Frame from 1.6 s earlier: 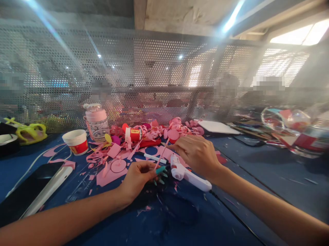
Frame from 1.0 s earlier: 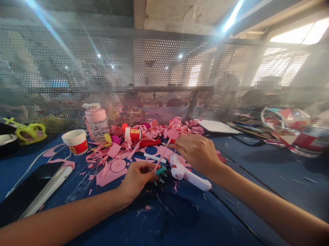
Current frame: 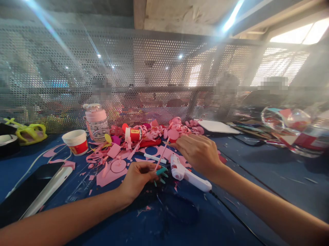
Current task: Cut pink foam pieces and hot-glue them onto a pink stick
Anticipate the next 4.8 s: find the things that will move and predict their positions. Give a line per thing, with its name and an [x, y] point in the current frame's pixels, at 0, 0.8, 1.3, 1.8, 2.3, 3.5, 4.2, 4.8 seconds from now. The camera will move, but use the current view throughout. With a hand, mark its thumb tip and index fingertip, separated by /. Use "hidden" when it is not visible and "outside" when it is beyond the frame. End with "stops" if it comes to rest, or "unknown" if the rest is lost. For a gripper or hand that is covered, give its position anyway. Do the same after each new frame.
right hand: [173, 141]/[182, 148] [171, 145]/[179, 151] [173, 142]/[180, 148] [169, 148]/[176, 154] [168, 148]/[177, 154] [170, 146]/[177, 153] [172, 142]/[179, 150] [171, 142]/[180, 149]

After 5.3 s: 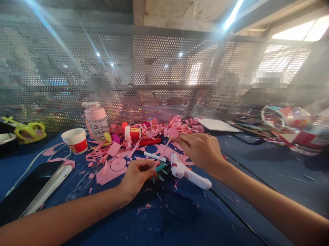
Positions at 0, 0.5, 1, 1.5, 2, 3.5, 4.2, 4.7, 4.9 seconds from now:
left hand: [162, 168]/[162, 165] [161, 169]/[162, 164] [162, 169]/[163, 165] [162, 172]/[164, 168] [163, 171]/[164, 170] [163, 169]/[158, 170] stops
right hand: [174, 138]/[183, 143] [175, 137]/[183, 143] [175, 138]/[184, 143] [176, 139]/[184, 145] [172, 145]/[180, 150] [175, 143]/[176, 144] [176, 140]/[181, 144] [179, 137]/[186, 143] [174, 143]/[178, 146]

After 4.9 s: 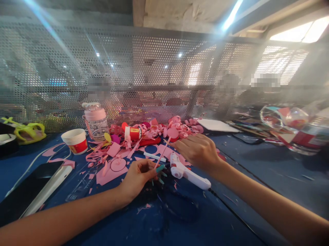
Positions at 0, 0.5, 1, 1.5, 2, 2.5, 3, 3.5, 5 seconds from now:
pink stick: [162, 153] [162, 154] [162, 153] [160, 151] [158, 148] [161, 152] [162, 158] [161, 168] [152, 163]
white hot glue gun: [187, 174] [187, 174] [187, 174] [187, 174] [187, 174] [187, 174] [187, 174] hidden [209, 166]
left hand: [163, 170]/[157, 170] [163, 170]/[157, 171] [162, 171]/[158, 171] [161, 167]/[158, 167] [159, 164]/[159, 162] [164, 170]/[165, 165] [152, 157]/[154, 149] [153, 159]/[154, 156] [151, 155]/[149, 154]
right hand: [173, 143]/[178, 146] [175, 142]/[176, 144] [175, 141]/[179, 144] [183, 135]/[186, 141] [165, 150]/[166, 151] [158, 154]/[157, 159] [158, 157]/[160, 164] [155, 166]/[157, 173] [194, 171]/[191, 164]

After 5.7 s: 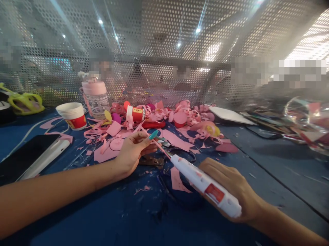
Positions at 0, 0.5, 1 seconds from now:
white hot glue gun: [206, 184] [203, 179] [203, 179]
right hand: [206, 189]/[198, 181] [202, 184]/[198, 179] [201, 184]/[199, 183]

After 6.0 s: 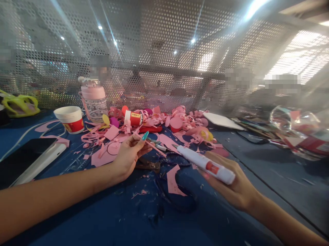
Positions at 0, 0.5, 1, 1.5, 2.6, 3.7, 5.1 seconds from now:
pink stick: [153, 147] [155, 155] [156, 168] stops
white hot glue gun: hidden [192, 169] [177, 155] stops
left hand: [148, 139]/[141, 142] [155, 144]/[148, 147] [160, 154]/[154, 154] stops

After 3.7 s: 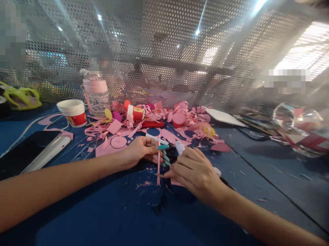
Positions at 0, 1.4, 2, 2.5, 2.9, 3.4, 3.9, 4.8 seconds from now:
right hand: [168, 171]/[177, 176] [165, 172]/[176, 175] [167, 169]/[178, 174] [167, 169]/[177, 173] [166, 183]/[176, 182] [168, 167]/[175, 173] [168, 176]/[177, 180] [169, 166]/[178, 174]

